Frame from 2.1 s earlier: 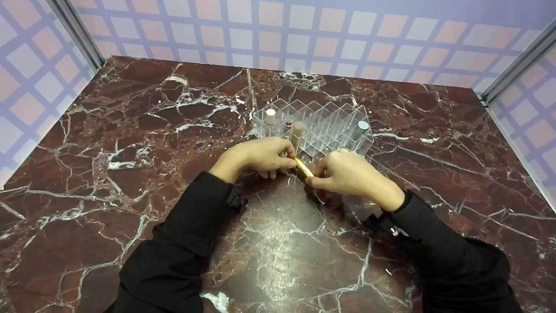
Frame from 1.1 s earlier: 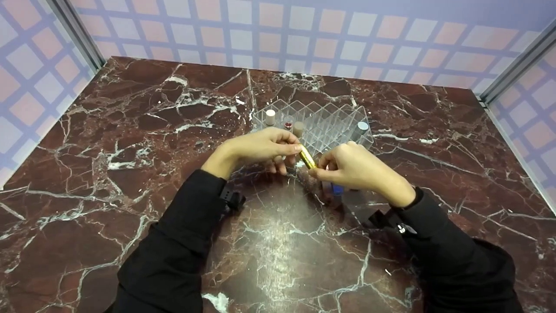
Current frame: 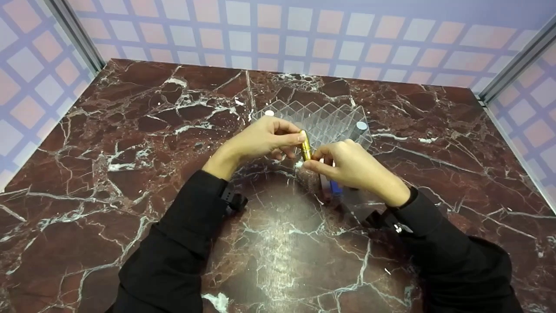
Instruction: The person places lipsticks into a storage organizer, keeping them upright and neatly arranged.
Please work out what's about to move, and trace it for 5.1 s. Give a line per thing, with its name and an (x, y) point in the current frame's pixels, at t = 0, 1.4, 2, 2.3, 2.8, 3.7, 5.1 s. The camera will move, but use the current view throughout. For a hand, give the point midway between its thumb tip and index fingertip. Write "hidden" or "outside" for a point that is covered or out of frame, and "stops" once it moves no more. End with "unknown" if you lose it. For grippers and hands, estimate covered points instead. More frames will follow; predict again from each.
gold lipstick: (306, 147) (315, 132) (319, 114) (319, 111) (313, 106) (302, 108) (298, 113)
left hand: (301, 137) (311, 122) (318, 104) (319, 101) (313, 98) (302, 107) (298, 115)
right hand: (306, 164) (313, 148) (318, 128) (317, 124) (312, 119) (319, 132) (320, 133)

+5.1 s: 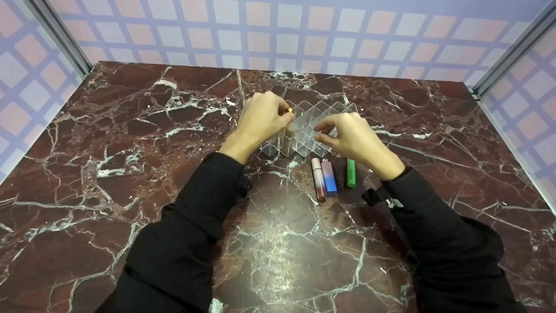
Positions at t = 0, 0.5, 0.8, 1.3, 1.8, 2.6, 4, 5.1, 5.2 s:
left hand: (290, 114) (287, 117) (287, 116) (284, 115) (289, 106) (301, 128) (297, 162) (303, 157) (303, 157)
right hand: (313, 133) (312, 133) (312, 133) (312, 133) (322, 131) (323, 173) (314, 194) stops

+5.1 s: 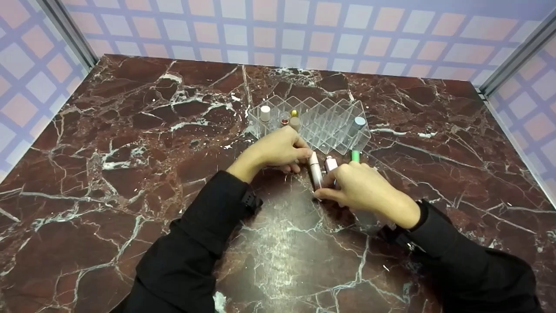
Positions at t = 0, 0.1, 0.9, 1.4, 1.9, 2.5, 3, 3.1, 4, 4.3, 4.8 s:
pale pink round lip gloss tube: (316, 172) (315, 172) (318, 175) (318, 176) (319, 176) (318, 175) (319, 168) (320, 165) (325, 146) (324, 133) (325, 114)
left hand: (307, 153) (307, 153) (316, 155) (316, 156) (317, 159) (316, 158) (319, 148) (320, 147) (324, 128) (322, 116) (328, 98)
right hand: (318, 193) (317, 193) (319, 199) (318, 201) (318, 199) (317, 198) (318, 190) (318, 188) (321, 168) (319, 156) (317, 135)

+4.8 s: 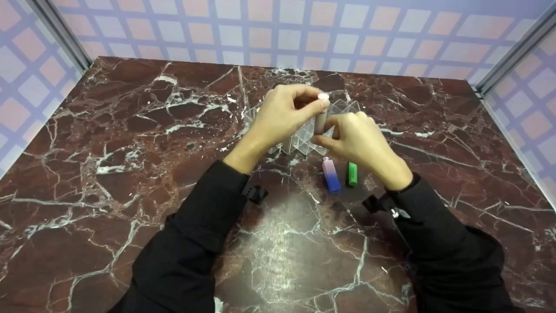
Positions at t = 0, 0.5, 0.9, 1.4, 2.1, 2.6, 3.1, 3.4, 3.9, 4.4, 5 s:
pale pink round lip gloss tube: (321, 116) (319, 94) (312, 89) (313, 93) (313, 101) (313, 104) (312, 107) (312, 108) stops
left hand: (324, 99) (321, 79) (311, 73) (313, 78) (315, 86) (315, 91) (313, 93) (314, 96) (315, 104) (313, 105) (310, 107)
right hand: (313, 136) (310, 112) (308, 106) (311, 106) (311, 110) (311, 113) (318, 116) stops

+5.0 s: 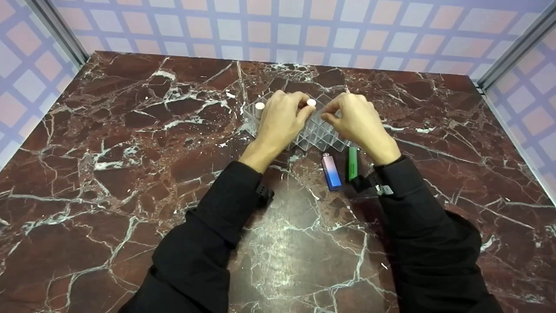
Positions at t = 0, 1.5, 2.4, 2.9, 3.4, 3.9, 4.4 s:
left hand: (310, 103) (309, 103) (316, 104) (306, 153) (308, 162) stops
right hand: (319, 114) (317, 115) (334, 134) (334, 169) (334, 183) stops

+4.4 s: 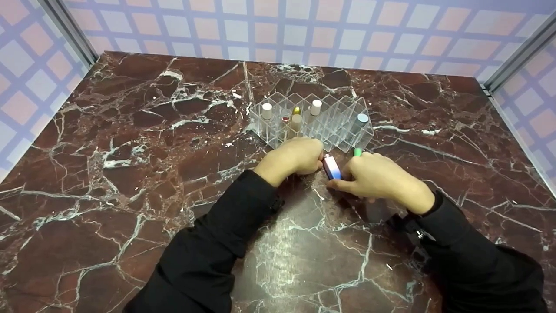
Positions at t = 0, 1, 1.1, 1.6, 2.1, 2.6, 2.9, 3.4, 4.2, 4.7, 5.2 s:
pink and blue gradient lipstick: (333, 170) (334, 170) (334, 170) (336, 166) (338, 163) (339, 156) (340, 149) (341, 140) (342, 131) (343, 125) (345, 120)
left hand: (313, 164) (318, 158) (319, 158) (325, 151) (329, 146) (331, 139) (333, 132) (335, 122) (339, 117) (339, 111) (346, 104)
right hand: (337, 185) (337, 187) (336, 187) (337, 185) (339, 182) (343, 174) (343, 169) (341, 161) (339, 152) (338, 140) (343, 130)

